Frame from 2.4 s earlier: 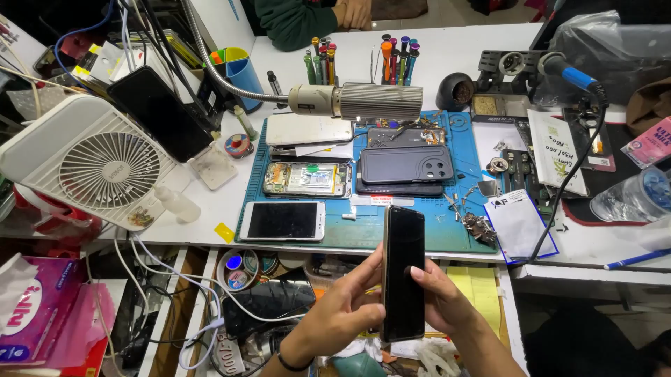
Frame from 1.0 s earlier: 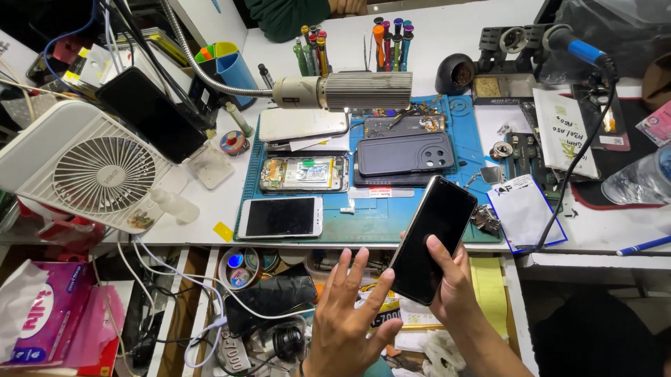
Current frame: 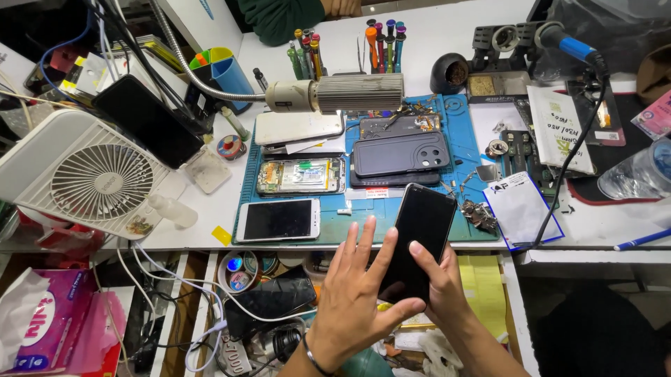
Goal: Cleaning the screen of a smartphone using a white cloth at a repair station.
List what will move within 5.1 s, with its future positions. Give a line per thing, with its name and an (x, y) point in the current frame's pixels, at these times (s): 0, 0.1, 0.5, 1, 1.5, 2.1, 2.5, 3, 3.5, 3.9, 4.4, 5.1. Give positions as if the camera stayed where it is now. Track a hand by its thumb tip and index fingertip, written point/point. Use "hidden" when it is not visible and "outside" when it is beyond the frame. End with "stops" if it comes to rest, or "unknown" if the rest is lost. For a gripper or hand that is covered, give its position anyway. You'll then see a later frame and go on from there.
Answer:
black smartphone: (417, 245) (422, 243) (424, 241) (417, 246) (431, 240) (427, 242) (430, 242) (430, 242) (422, 248) (413, 252) (416, 252) (422, 246)
left hand: (422, 306)/(395, 229) (419, 319)/(392, 244) (413, 350)/(384, 270) (430, 270)/(397, 201) (410, 352)/(389, 273) (419, 348)/(386, 277) (421, 324)/(391, 256) (402, 331)/(378, 272) (412, 324)/(387, 257) (421, 288)/(391, 215) (424, 289)/(395, 214) (416, 348)/(386, 265)
right hand: (412, 245)/(414, 237) (417, 241)/(427, 232) (418, 239)/(417, 224) (408, 248)/(406, 228) (427, 238)/(416, 225) (427, 239)/(415, 228) (427, 238)/(415, 229) (430, 238)/(419, 225) (417, 247)/(405, 234) (404, 254)/(401, 231) (408, 251)/(407, 233) (413, 245)/(402, 234)

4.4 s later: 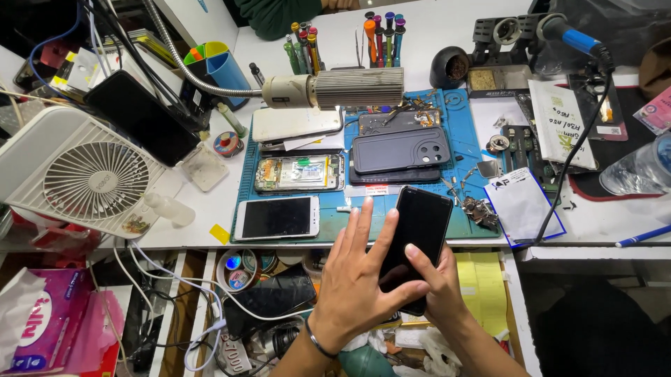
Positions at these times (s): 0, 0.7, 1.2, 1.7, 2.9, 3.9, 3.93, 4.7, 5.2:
black smartphone: (416, 249) (422, 244) (415, 249) (424, 242) (417, 245) (413, 246) (413, 245) (428, 238) (429, 236)
left hand: (425, 287)/(395, 211) (417, 347)/(386, 264) (429, 263)/(395, 192) (419, 345)/(389, 258) (420, 312)/(391, 235) (423, 282)/(390, 211) (424, 276)/(390, 207) (406, 338)/(386, 275) (402, 297)/(389, 255)
right hand: (409, 249)/(407, 230) (414, 243)/(402, 232) (406, 251)/(402, 234) (419, 240)/(408, 230) (414, 242)/(411, 227) (407, 245)/(402, 229) (407, 246)/(402, 229) (422, 234)/(414, 223) (428, 234)/(415, 228)

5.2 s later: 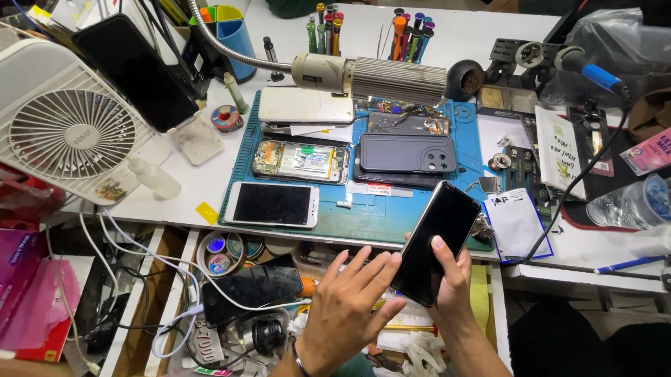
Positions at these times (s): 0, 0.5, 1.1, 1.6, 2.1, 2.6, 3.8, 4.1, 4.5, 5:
black smartphone: (435, 243) (437, 245) (434, 249) (433, 249) (454, 237) (477, 226) (500, 224) (496, 224) stops
small translucent plastic bottle: (156, 179) (156, 179) (156, 179) (156, 179) (156, 179) (156, 179) (325, 294) (285, 321) (272, 321) (274, 320)
left hand: (406, 301)/(398, 257) (375, 304)/(368, 309) (414, 310)/(413, 270) (411, 308)/(396, 304) (328, 287)/(322, 287) (171, 183)/(106, 164) (326, 312)/(335, 279) (274, 336)/(297, 310) (254, 334)/(282, 313) (251, 325)/(284, 315)
right hand: (435, 240)/(420, 233) (442, 240)/(425, 234) (443, 246)/(418, 249) (440, 246)/(414, 246) (457, 233)/(451, 213) (478, 225)/(473, 207) (505, 224)/(493, 207) (501, 226)/(492, 207) stops

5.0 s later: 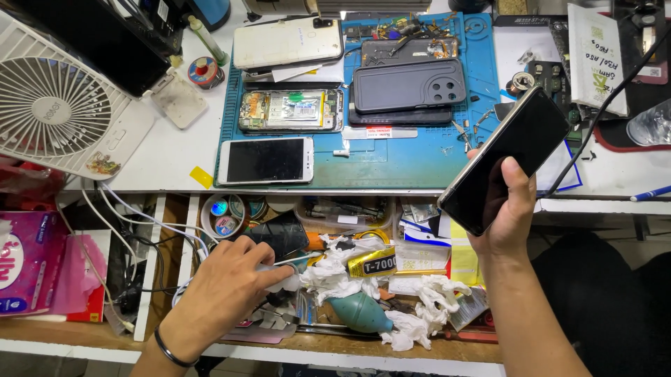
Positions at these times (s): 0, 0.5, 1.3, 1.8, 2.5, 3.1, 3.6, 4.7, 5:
black smartphone: (503, 160) (499, 162) (481, 169) (486, 167) (482, 167) (464, 177) (463, 177) (445, 194) (433, 194)
small translucent plastic bottle: (275, 279) (205, 229) (137, 143) stops
crumpled white tissue cloth: (329, 276) (329, 276) (329, 276) (337, 269) (298, 268) (341, 262) (364, 263) (384, 257) (379, 258)
left hand: (258, 284)/(288, 273) (218, 250)/(207, 216) (326, 311)/(317, 294) (321, 284)/(318, 286) (287, 260)/(292, 249) (318, 244)/(312, 238) (378, 239)/(382, 223) (412, 227)/(399, 234) (402, 224)/(389, 230)
right hand: (508, 162)/(500, 142) (501, 163)/(496, 138) (482, 170)/(479, 143) (488, 166)/(482, 146) (486, 167)/(480, 145) (474, 174)/(439, 178) (471, 175)/(447, 170) (441, 188)/(428, 181) (429, 185)/(425, 177)

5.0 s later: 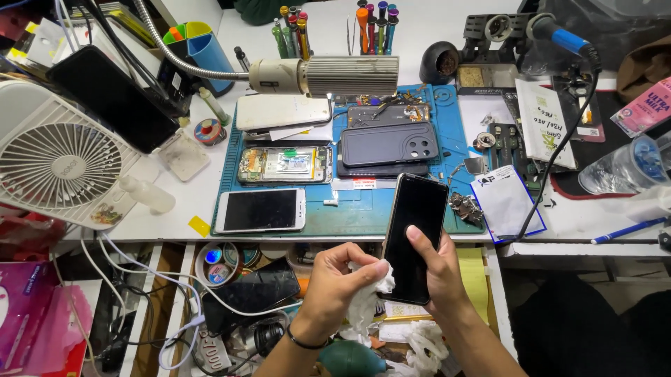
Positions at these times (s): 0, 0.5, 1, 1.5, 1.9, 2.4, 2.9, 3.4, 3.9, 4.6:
black smartphone: (414, 238) (411, 239) (412, 240) (419, 237) (421, 237) (412, 241) (401, 250) (398, 252) (395, 255) (427, 232)
crumpled white tissue cloth: (367, 299) (362, 312) (365, 307) (359, 311) (380, 314) (374, 301) (367, 273) (363, 272) (360, 238) (348, 330)
left hand: (387, 266)/(375, 272) (383, 281)/(371, 284) (382, 273)/(370, 276) (371, 271)/(362, 273) (397, 279)/(382, 284) (390, 268)/(376, 273) (379, 238)/(372, 243) (374, 236)/(366, 241) (367, 199)/(360, 204) (358, 296)/(356, 285)
right hand: (410, 229)/(407, 222) (407, 229)/(402, 230) (407, 229)/(403, 224) (422, 226)/(403, 238) (422, 228)/(409, 236) (413, 232)/(400, 237) (399, 243)/(392, 238) (393, 246)/(389, 236) (390, 249)/(385, 233) (430, 223)/(417, 223)

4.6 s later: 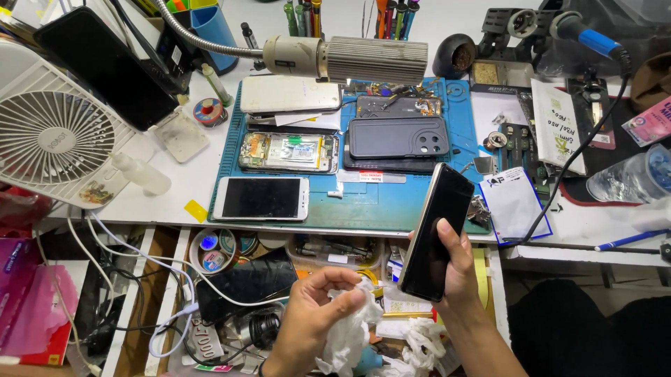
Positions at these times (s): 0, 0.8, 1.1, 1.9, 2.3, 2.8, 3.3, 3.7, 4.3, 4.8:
crumpled white tissue cloth: (350, 329) (382, 325) (383, 312) (387, 308) (361, 335) (349, 313) (359, 313) (370, 328) (382, 312) (379, 304)
left hand: (363, 295)/(360, 283) (397, 284)/(392, 283) (397, 273)/(392, 272) (398, 274)/(391, 272) (379, 297)/(370, 296) (342, 268)/(356, 268) (363, 271)/(367, 270) (399, 285)/(394, 283) (402, 279)/(396, 270) (400, 270)/(397, 266)

